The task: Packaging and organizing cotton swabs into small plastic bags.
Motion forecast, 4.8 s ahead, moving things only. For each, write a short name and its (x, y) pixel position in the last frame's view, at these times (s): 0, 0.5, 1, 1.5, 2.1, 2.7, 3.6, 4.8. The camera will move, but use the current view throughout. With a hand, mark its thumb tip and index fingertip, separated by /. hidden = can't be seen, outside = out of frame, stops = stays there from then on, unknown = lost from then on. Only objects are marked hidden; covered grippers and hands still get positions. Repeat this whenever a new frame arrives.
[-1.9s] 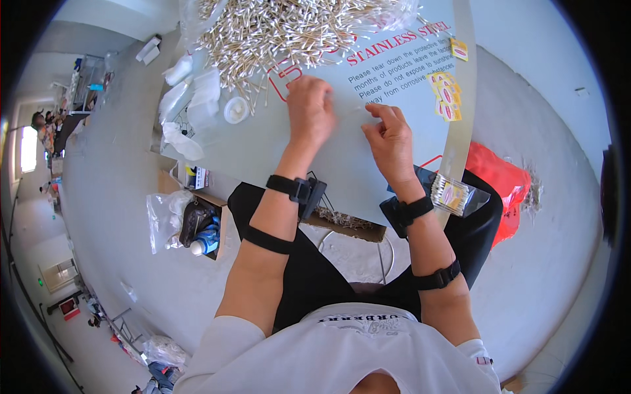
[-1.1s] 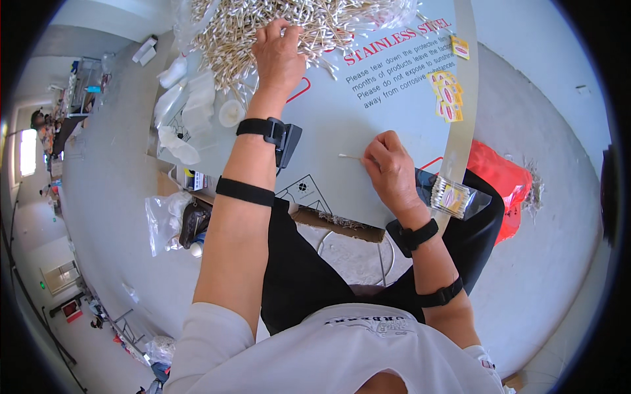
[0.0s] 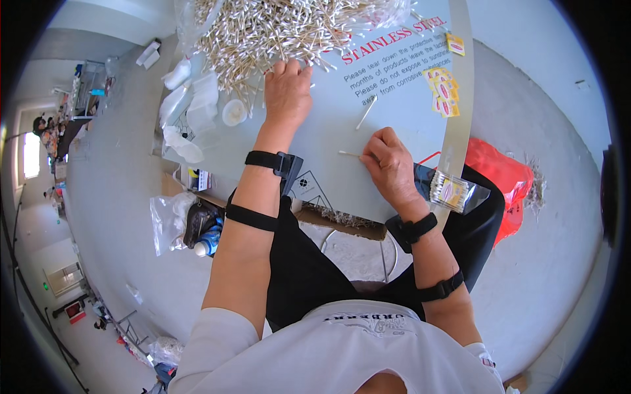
single wooden cotton swab: (356, 155) (359, 147) (359, 147) (358, 149) (371, 145) hidden hidden hidden
left hand: (304, 82)/(307, 74) (305, 185)/(305, 166) (315, 189)/(319, 173) (319, 184)/(312, 184) (362, 119)/(365, 112) (321, 52)/(324, 45) (324, 127)/(324, 120) (339, 102)/(339, 98)
right hand: (366, 160)/(372, 155) (368, 151)/(373, 149) (369, 151)/(373, 149) (368, 152)/(372, 150) (373, 154)/(375, 144) (373, 152)/(375, 137) (375, 156)/(377, 146) (379, 155)/(384, 144)

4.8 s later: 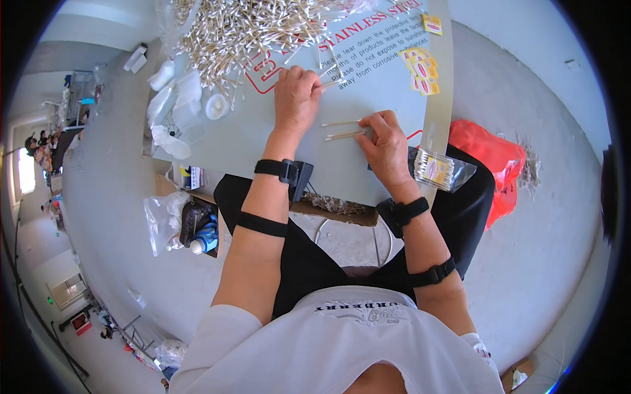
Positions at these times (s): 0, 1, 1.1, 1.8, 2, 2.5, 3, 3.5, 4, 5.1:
small aligned bunch of cotton swabs: (345, 135) (345, 129) (345, 129) (345, 129) (345, 129) (345, 129) (344, 132) (346, 142) (354, 153) (354, 153)
left hand: (318, 90)/(317, 85) (312, 82)/(310, 84) (311, 80)/(309, 81) (302, 54)/(305, 48) (315, 54)/(314, 52) (299, 102)/(302, 80) (307, 101)/(306, 75) (303, 96)/(301, 69) (296, 85)/(295, 76) (284, 58)/(293, 37)
right hand: (361, 139)/(364, 127) (351, 71)/(358, 75) (351, 71)/(358, 76) (356, 91)/(358, 93) (352, 95)/(355, 94) (363, 131)/(363, 111) (361, 144)/(356, 128) (360, 146)/(360, 141) (368, 121)/(372, 118) (324, 64)/(326, 59)

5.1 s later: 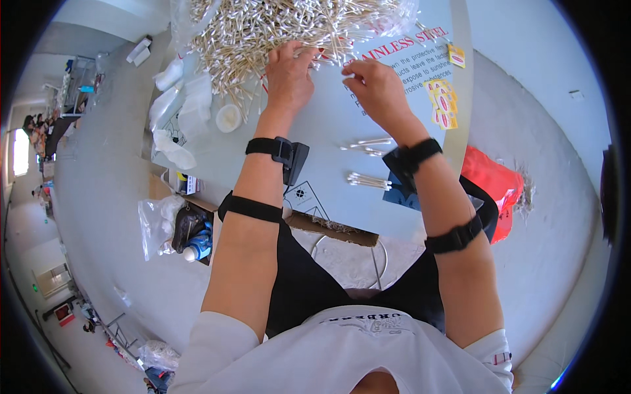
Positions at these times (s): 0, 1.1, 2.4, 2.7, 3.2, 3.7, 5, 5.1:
small aligned bunch of cotton swabs: (369, 181) (369, 181) (369, 181) (369, 181) (376, 172) (372, 166) (369, 169) (374, 171)
left hand: (303, 71)/(315, 50) (312, 78)/(315, 67) (373, 133)/(382, 105) (378, 155)/(373, 120) (366, 163)/(346, 132) (366, 177)/(365, 137) (352, 158)/(359, 133) (351, 155)/(355, 129)
right hand: (347, 84)/(349, 79) (372, 93)/(375, 94) (386, 124)/(389, 118) (418, 132)/(416, 123) (410, 168)/(411, 146) (387, 169)/(388, 164) (379, 150)/(383, 149) (387, 146)/(389, 144)

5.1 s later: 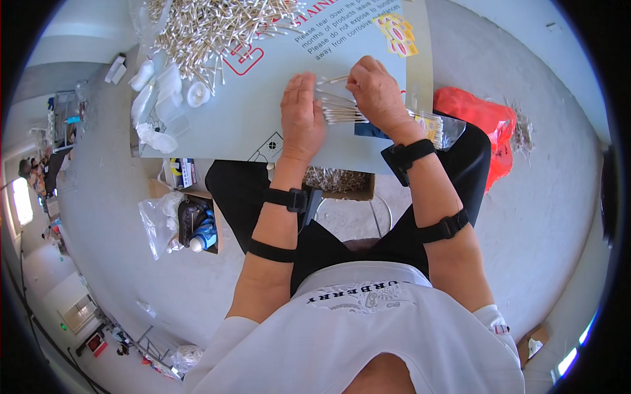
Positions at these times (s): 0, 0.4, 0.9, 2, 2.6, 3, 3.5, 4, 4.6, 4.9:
small aligned bunch of cotton swabs: (342, 111) (342, 111) (345, 110) (353, 112) (364, 115) (365, 113) (365, 113) (366, 115) stops
left hand: (318, 102)/(315, 76) (325, 101)/(329, 83) (336, 98)/(324, 72) (343, 106)/(337, 85) (373, 138)/(355, 94) (376, 139)/(355, 92) (379, 138)/(356, 91) (374, 136)/(357, 91) unknown
right hand: (352, 86)/(353, 84) (354, 82)/(355, 81) (358, 96)/(359, 76) (365, 86)/(358, 75) (382, 111)/(380, 104) (383, 110)/(384, 102) (382, 111)/(380, 105) (383, 95)/(377, 77) (390, 127)/(393, 96) (377, 131)/(374, 100)

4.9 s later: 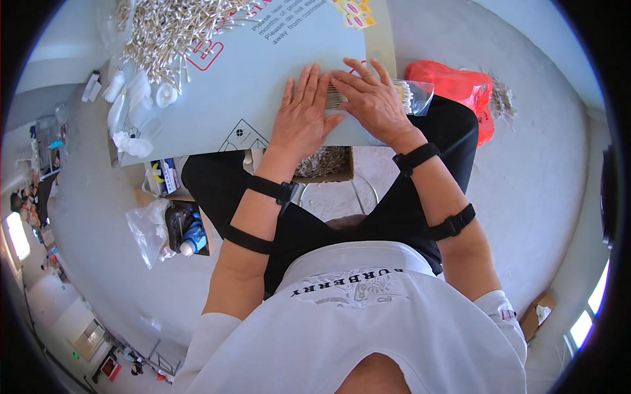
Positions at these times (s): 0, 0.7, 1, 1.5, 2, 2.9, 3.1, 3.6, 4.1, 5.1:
clear plastic swab bag with yellow label: (409, 97) (387, 96) stops
small aligned bunch of cotton swabs: (333, 95) (350, 93) (358, 92) (364, 92) (358, 92) (380, 96) (379, 98) (376, 99) (376, 98) (385, 96)
single wooden cotton swab: hidden hidden hidden hidden (345, 79) (379, 75) (379, 74) (341, 80) (361, 80) hidden
right hand: (343, 107)/(336, 76) (382, 96)/(386, 69) (426, 79)/(413, 74) (402, 77)/(394, 81) stops

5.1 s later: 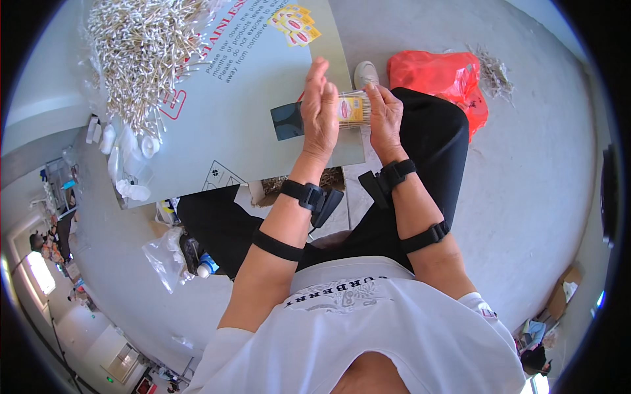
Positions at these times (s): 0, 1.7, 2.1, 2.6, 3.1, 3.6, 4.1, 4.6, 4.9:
loose handful of cotton swabs: hidden hidden hidden hidden hidden (172, 51) (219, 77) (227, 77) (238, 73)
left hand: (332, 84)/(323, 59) (323, 96)/(327, 88) (330, 102)/(311, 77) (263, 106)/(248, 95) (183, 83)/(180, 56) (165, 67)/(164, 54) (213, 110)/(199, 87) (203, 101)/(195, 84) (250, 106)/(234, 81)
right hand: (369, 83)/(359, 92) (373, 85)/(361, 97) (379, 85)/(365, 99) (398, 73)/(409, 67) (205, 65)/(210, 39) (179, 47)/(187, 40) (250, 84)/(248, 59) (268, 88)/(268, 78) (264, 81)/(264, 77)

